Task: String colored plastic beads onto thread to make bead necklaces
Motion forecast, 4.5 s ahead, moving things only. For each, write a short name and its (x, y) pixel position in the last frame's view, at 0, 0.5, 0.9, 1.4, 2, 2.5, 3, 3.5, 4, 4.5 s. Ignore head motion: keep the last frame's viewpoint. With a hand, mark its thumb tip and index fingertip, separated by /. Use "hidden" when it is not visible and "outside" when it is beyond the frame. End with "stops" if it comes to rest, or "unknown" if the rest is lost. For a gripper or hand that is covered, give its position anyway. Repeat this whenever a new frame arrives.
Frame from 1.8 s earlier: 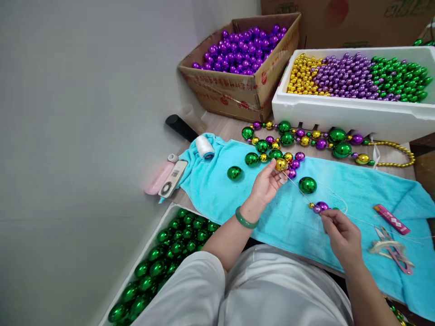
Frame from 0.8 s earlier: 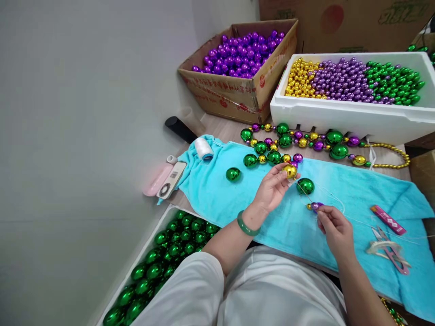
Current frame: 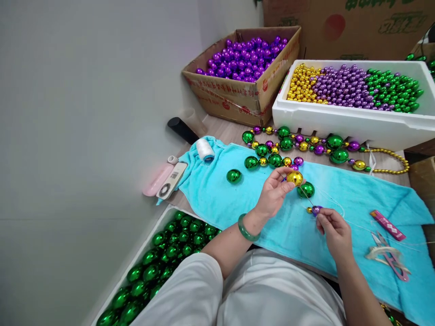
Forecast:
long beading needle with thread: (307, 198) (308, 199) (318, 202) (329, 181) (342, 179) (358, 175) (319, 182) (303, 185) stops
medium gold bead: (294, 179) (296, 182) (317, 194) (333, 192) (349, 191) (365, 190) (327, 195) (311, 197) stops
small green bead: hidden hidden hidden hidden hidden hidden (306, 153) (287, 158) (282, 158) (290, 166)
left hand: (295, 184)/(292, 172) (296, 186)/(293, 174) (312, 204)/(318, 188) (285, 134)/(286, 135) (376, 95)/(381, 97) (391, 83)/(399, 84) (305, 150)/(307, 150) (287, 157)/(287, 156) (284, 158)/(280, 156) (295, 171)/(286, 153)
right hand: (319, 215)/(318, 215) (318, 214)/(317, 215) (324, 210)/(322, 212) (342, 207)/(338, 208) (362, 207)/(356, 208) (375, 207)/(371, 208) (341, 213)/(337, 214) (324, 214)/(321, 217) stops

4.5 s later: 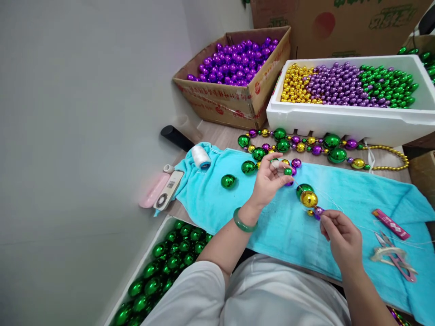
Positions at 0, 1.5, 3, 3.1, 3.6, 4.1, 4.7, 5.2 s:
long beading needle with thread: (302, 190) (293, 195) (293, 195) (293, 196) (287, 198) (284, 186) (292, 183) (290, 185)
medium gold bead: (309, 199) (303, 203) (301, 204) (302, 206) (296, 207) (287, 211) stops
small green bead: (287, 171) (294, 194) (293, 195) (294, 198) (289, 198) hidden hidden hidden
medium purple bead: hidden (269, 172) (278, 181) (280, 183) (280, 190) (292, 210) (296, 203) (296, 203)
left hand: (293, 176)/(282, 157) (269, 175)/(267, 166) (279, 189)/(271, 169) (279, 191)/(272, 169) (276, 183)/(276, 184) (279, 165)/(280, 166) (286, 106)/(289, 115) (304, 100)/(299, 94)
right hand: (323, 216)/(321, 219) (317, 218)/(316, 220) (312, 217)/(312, 220) (313, 218)/(312, 219) (306, 218)/(305, 216) (290, 199)/(288, 200) (299, 194)/(298, 198) (301, 199)/(298, 204)

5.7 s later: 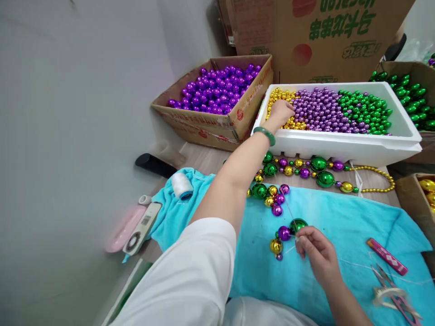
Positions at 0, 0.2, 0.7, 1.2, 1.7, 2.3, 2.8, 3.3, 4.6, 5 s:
long beading needle with thread: (290, 213) (300, 210) (276, 225) (271, 225) (270, 227) (274, 220) (261, 235) (264, 237) (279, 234) (279, 235)
small gold bead: hidden (281, 148) (247, 198) (240, 201) (239, 205) (289, 251) (280, 257) (281, 258) (290, 248) (288, 249)
large green bead: (214, 214) (214, 214) (214, 214) (214, 214) (214, 214) (213, 216) (230, 212) (229, 215) (254, 222) (255, 225)
left hand: (293, 114)/(294, 112) (280, 143)/(285, 139) (244, 197)/(248, 192) (236, 199)/(242, 194) (237, 205)/(242, 196) (218, 227)/(214, 209) (236, 231)/(228, 205) (236, 233)/(228, 208) (253, 245)/(240, 211) (256, 251)/(238, 214)
right hand: (302, 238)/(297, 237) (312, 236)/(307, 233) (293, 258)/(292, 255) (291, 262)/(291, 258) (290, 261)/(290, 259) (293, 261)/(293, 259) (284, 268)/(285, 264) (287, 269)/(287, 266) (293, 257)/(293, 253) (291, 258)/(291, 256)

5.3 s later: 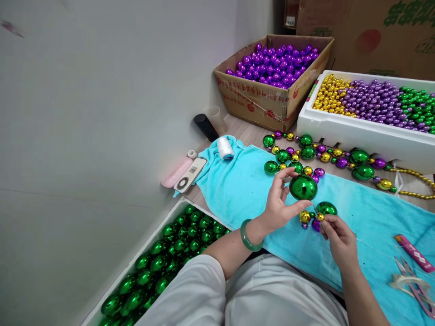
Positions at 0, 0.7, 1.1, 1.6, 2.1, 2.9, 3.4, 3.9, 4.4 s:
long beading needle with thread: (314, 206) hidden hidden hidden hidden (313, 208) (310, 203) (303, 183) (254, 154)
small gold bead: (320, 216) hidden hidden (321, 221) (319, 219) (317, 218) (319, 216) (316, 209) (279, 179)
large green bead: (303, 188) (313, 199) (313, 201) (307, 196) (306, 194) (302, 188) (296, 182) (311, 194) (268, 167)
left hand: (311, 204)/(294, 170) (326, 225)/(313, 181) (324, 227)/(313, 184) (319, 217)/(308, 180) (312, 215)/(306, 179) (307, 206)/(297, 175) (297, 195)/(291, 171) (295, 188)/(302, 180) (262, 158)/(271, 155)
right hand: (323, 222)/(321, 221) (324, 221)/(321, 222) (322, 222)/(320, 223) (321, 223)/(319, 222) (320, 224)/(317, 223) (320, 225)/(317, 223) (321, 224)/(319, 223) (317, 212)/(316, 215) (276, 182)/(281, 185)

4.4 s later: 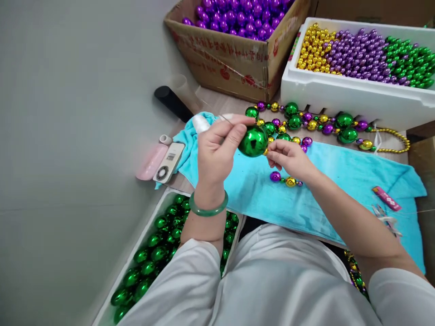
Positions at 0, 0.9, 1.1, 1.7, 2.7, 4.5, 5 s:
long beading needle with thread: (232, 123) (284, 146) (288, 169) (402, 185) outside hidden hidden
large green bead: (253, 141) (276, 163) stops
left hand: (244, 127)/(254, 122) (288, 164)/(289, 135) (282, 175)/(283, 174) (283, 169)/(283, 168) (295, 159)/(293, 160) (283, 172)/(286, 170) (282, 174)/(284, 168)
right hand: (263, 155)/(269, 158) (281, 161)/(279, 162) (296, 169)/(291, 171) (376, 191)/(375, 190) (419, 159)/(418, 158) unknown

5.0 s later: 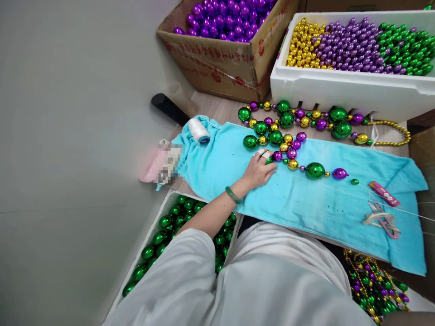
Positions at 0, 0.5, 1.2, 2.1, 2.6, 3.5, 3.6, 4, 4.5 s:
long beading needle with thread: hidden hidden (352, 153) (351, 144) (317, 152) (305, 158) (305, 159) (308, 159) (316, 153)
small lilac bead: hidden hidden hidden hidden (298, 107) (283, 122) (283, 123) (293, 130) (325, 172)
left hand: (275, 172)/(277, 166) (268, 138)/(265, 118) (286, 49)/(288, 48) (330, 45)/(336, 45) (297, 105)/(303, 103) (282, 120)/(289, 116) (282, 119)/(289, 116) (293, 128)/(298, 117) (287, 151)/(288, 148)

